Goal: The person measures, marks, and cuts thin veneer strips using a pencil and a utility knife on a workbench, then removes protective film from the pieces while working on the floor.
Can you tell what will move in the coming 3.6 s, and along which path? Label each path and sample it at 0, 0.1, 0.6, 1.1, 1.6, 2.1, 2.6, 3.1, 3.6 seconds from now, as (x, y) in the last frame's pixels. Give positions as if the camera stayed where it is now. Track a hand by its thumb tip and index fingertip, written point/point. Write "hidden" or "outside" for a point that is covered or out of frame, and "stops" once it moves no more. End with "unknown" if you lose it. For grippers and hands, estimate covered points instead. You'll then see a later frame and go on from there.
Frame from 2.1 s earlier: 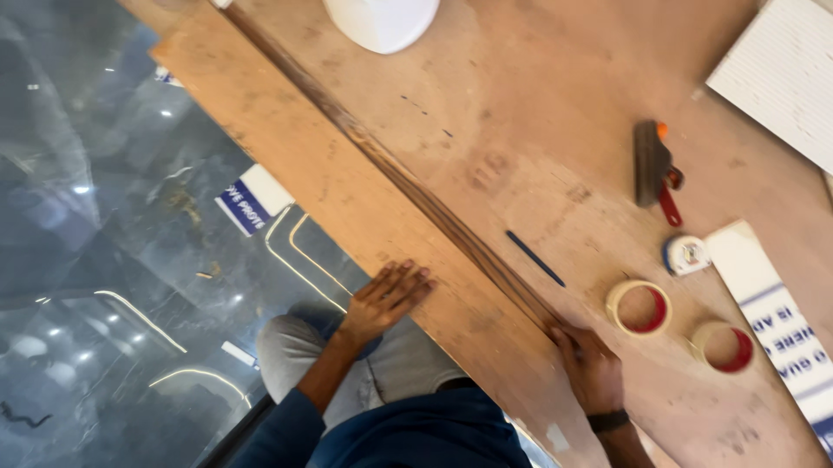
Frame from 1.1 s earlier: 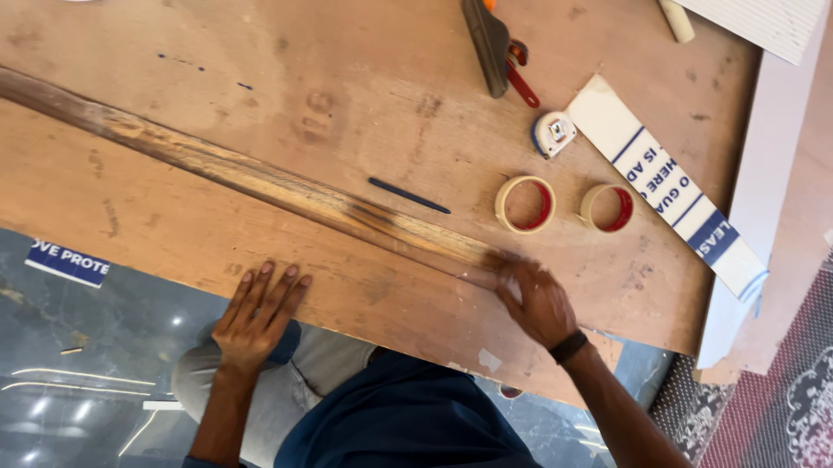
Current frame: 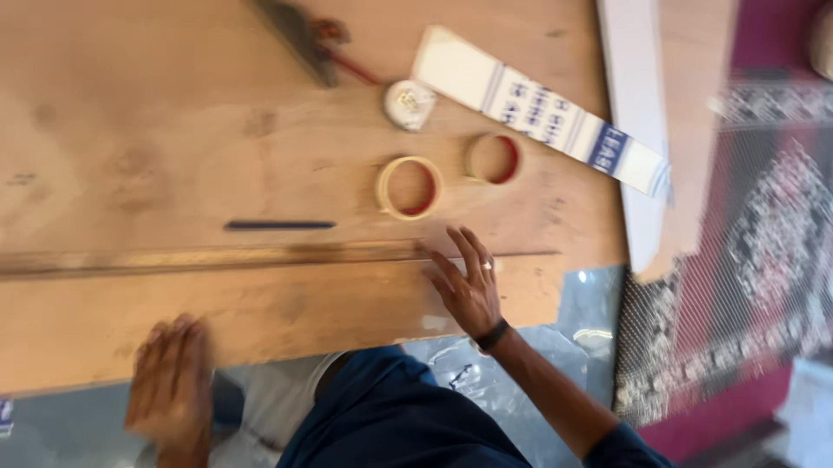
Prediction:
long plywood plank: (156, 319) (204, 316) (203, 330) (124, 334) (75, 347) (91, 335) (151, 321) (160, 315) (159, 316)
thin dark veneer strip: (156, 259) (156, 259) (156, 259) (156, 259) (156, 259) (156, 259) (137, 267) (148, 263) (148, 264)
black-handled utility knife: hidden (682, 185) (662, 162) (685, 118) (413, 130) (377, 202) (448, 272) (447, 264) (444, 261)
black knife cap: hidden hidden hidden (707, 156) (432, 180) (249, 165) stops
left hand: (193, 344)/(193, 329) (189, 355)/(191, 331) (185, 362)/(192, 328) (173, 357)/(185, 331) (176, 359)/(180, 335) (180, 355)/(182, 332) (183, 347)/(188, 328) (187, 340)/(190, 325) (190, 338)/(190, 324)
right hand: (441, 274)/(438, 252) (479, 242)/(490, 215) (661, 179)/(665, 171) (686, 136)/(683, 136) (436, 101)/(416, 111) (389, 192)/(395, 169) (426, 348)/(426, 260) (428, 337)/(422, 256) (428, 332)/(423, 254)

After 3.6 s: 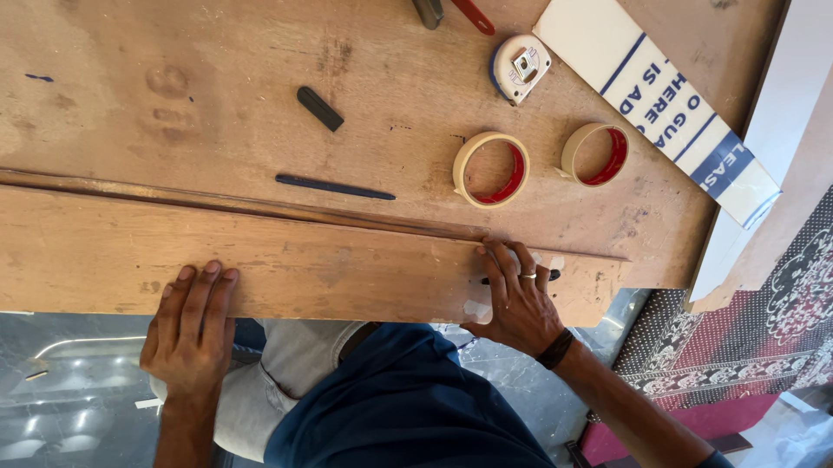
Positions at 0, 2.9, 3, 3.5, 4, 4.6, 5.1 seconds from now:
long plywood plank: (195, 260) (84, 274) (68, 259) (198, 272) (206, 270) (196, 271) (127, 266)
thin dark veneer strip: (189, 199) (65, 185) (61, 187) (194, 203) (204, 205) (194, 206) (142, 197)
black-handled utility knife: (523, 277) hidden hidden (500, 287) (499, 282) (498, 279) (487, 286)
left hand: (225, 288)/(227, 274) (25, 293)/(65, 217) (27, 307)/(73, 217) (103, 249)/(82, 210) (131, 278)/(140, 247) (116, 300)/(128, 229) (45, 330)/(90, 219)
right hand: (467, 327)/(486, 248) (446, 307)/(464, 233) (459, 323)/(478, 248) (458, 334)/(468, 257) (461, 331)/(472, 253) (462, 331)/(473, 254) (459, 340)/(466, 256)

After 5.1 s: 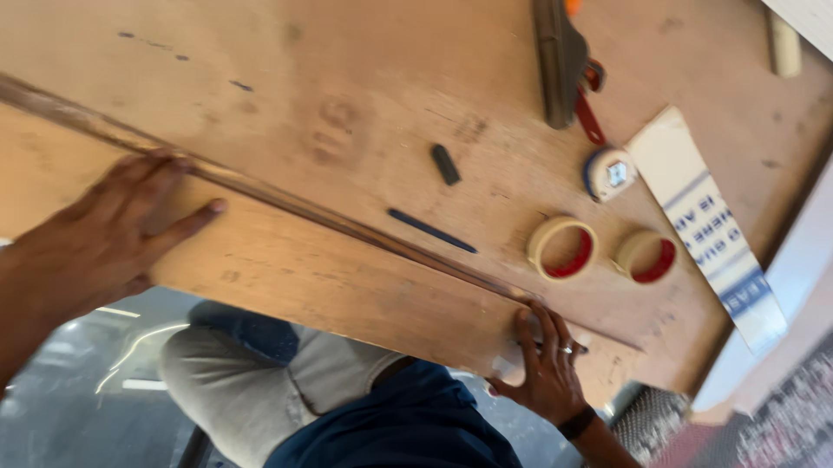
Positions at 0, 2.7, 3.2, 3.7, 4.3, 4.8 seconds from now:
long plywood plank: (234, 247) (345, 288) (352, 289) (258, 255) (228, 244) (231, 242)
thin dark veneer strip: (260, 189) (355, 238) (363, 237) (278, 201) (243, 177) (244, 175)
black-handled utility knife: (553, 347) (564, 349) (564, 346) (578, 345) (559, 340) (557, 338)
right hand: (489, 390)/(519, 314) (498, 379)/(517, 319) (495, 379)/(517, 319) (499, 382)/(521, 319) (487, 373)/(512, 316) (488, 377)/(514, 319)

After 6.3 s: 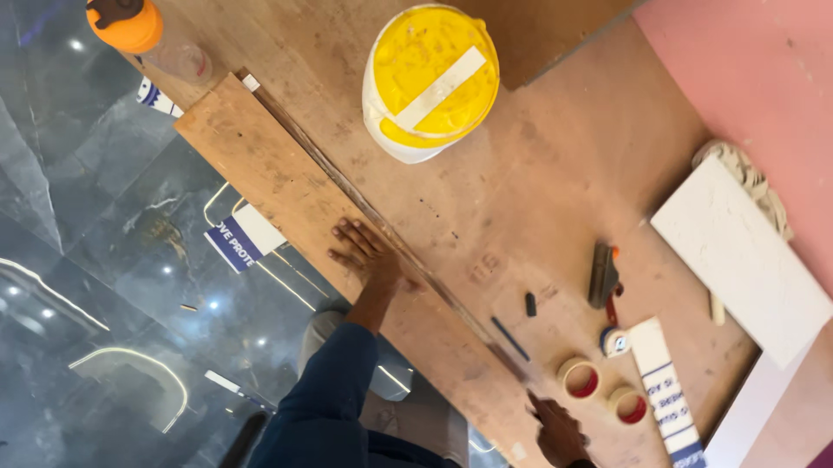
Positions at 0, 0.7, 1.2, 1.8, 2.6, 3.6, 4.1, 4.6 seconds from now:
long plywood plank: (371, 277) (371, 277) (371, 277) (379, 297) (392, 314) (379, 291) (382, 298) (380, 300)
thin dark veneer strip: (404, 250) (404, 250) (404, 250) (404, 250) (410, 283) (400, 267) stops
black-handled utility knife: hidden (390, 128) (471, 284) (552, 441) (549, 448) (539, 437) stops
left hand: (424, 286)/(356, 221) (423, 288)/(353, 223) (422, 278)/(354, 216) (411, 281)/(342, 226) (358, 311)/(411, 266) (370, 309)/(413, 261) (353, 311)/(409, 263) (351, 312)/(409, 262)
right hand: (544, 427)/(526, 388) (392, 133)/(381, 113) (515, 380)/(534, 362) (501, 448)/(544, 404) (504, 452)/(541, 417) (503, 451)/(536, 420) (496, 448)/(536, 417) (497, 444)/(538, 418)

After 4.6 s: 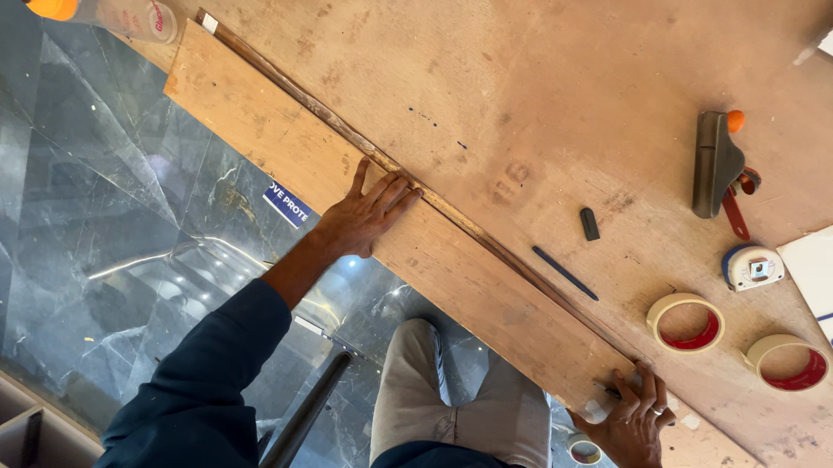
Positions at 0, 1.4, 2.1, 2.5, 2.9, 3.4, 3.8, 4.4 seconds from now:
black-handled utility knife: (622, 396) (619, 399) (621, 403) (508, 294) (405, 195) (252, 48) (215, 26) (218, 30)
left hand: (363, 256)/(416, 191) (369, 254)/(420, 191) (443, 219)/(411, 180) (436, 213)/(356, 157) (443, 213)/(345, 157) (438, 214)/(347, 155) stops
right hand: (569, 404)/(623, 378) (575, 420)/(622, 378) (576, 425)/(627, 384) (580, 421)/(625, 378) (614, 354)/(608, 326) (260, 51)/(243, 33) (225, 29)/(214, 15) (238, 41)/(217, 19)

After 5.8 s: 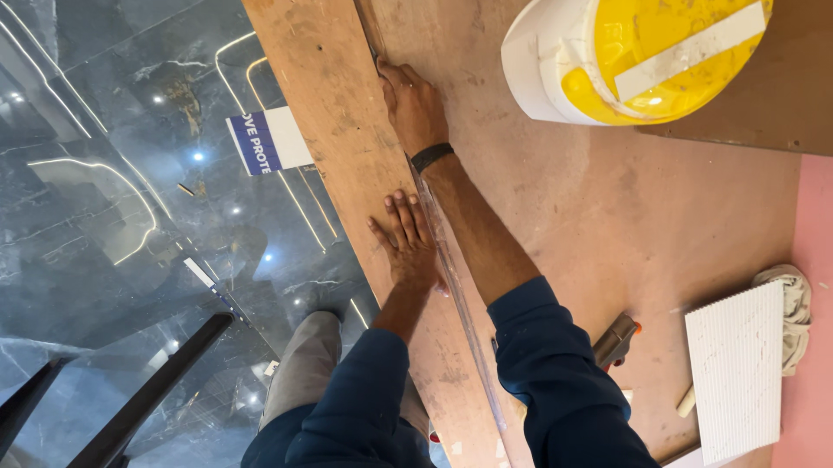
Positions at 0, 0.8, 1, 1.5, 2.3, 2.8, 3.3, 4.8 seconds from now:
black-handled utility knife: (381, 65) (420, 181) (431, 207) (438, 218) (418, 174) (438, 230) (457, 278) (480, 339)
left hand: (448, 294)/(408, 199) (448, 293)/(408, 199) (446, 291)/(415, 197) (453, 287)/(405, 200) (449, 293)/(404, 198) (449, 285)/(407, 199) (454, 286)/(406, 199) (441, 278)/(397, 195)
right hand: (383, 79)/(380, 59) (424, 203)/(421, 180) (433, 227)/(430, 209) (443, 234)/(444, 215) (419, 184)/(418, 171) (439, 246)/(439, 239) (458, 293)/(458, 280) (491, 374)/(491, 351)

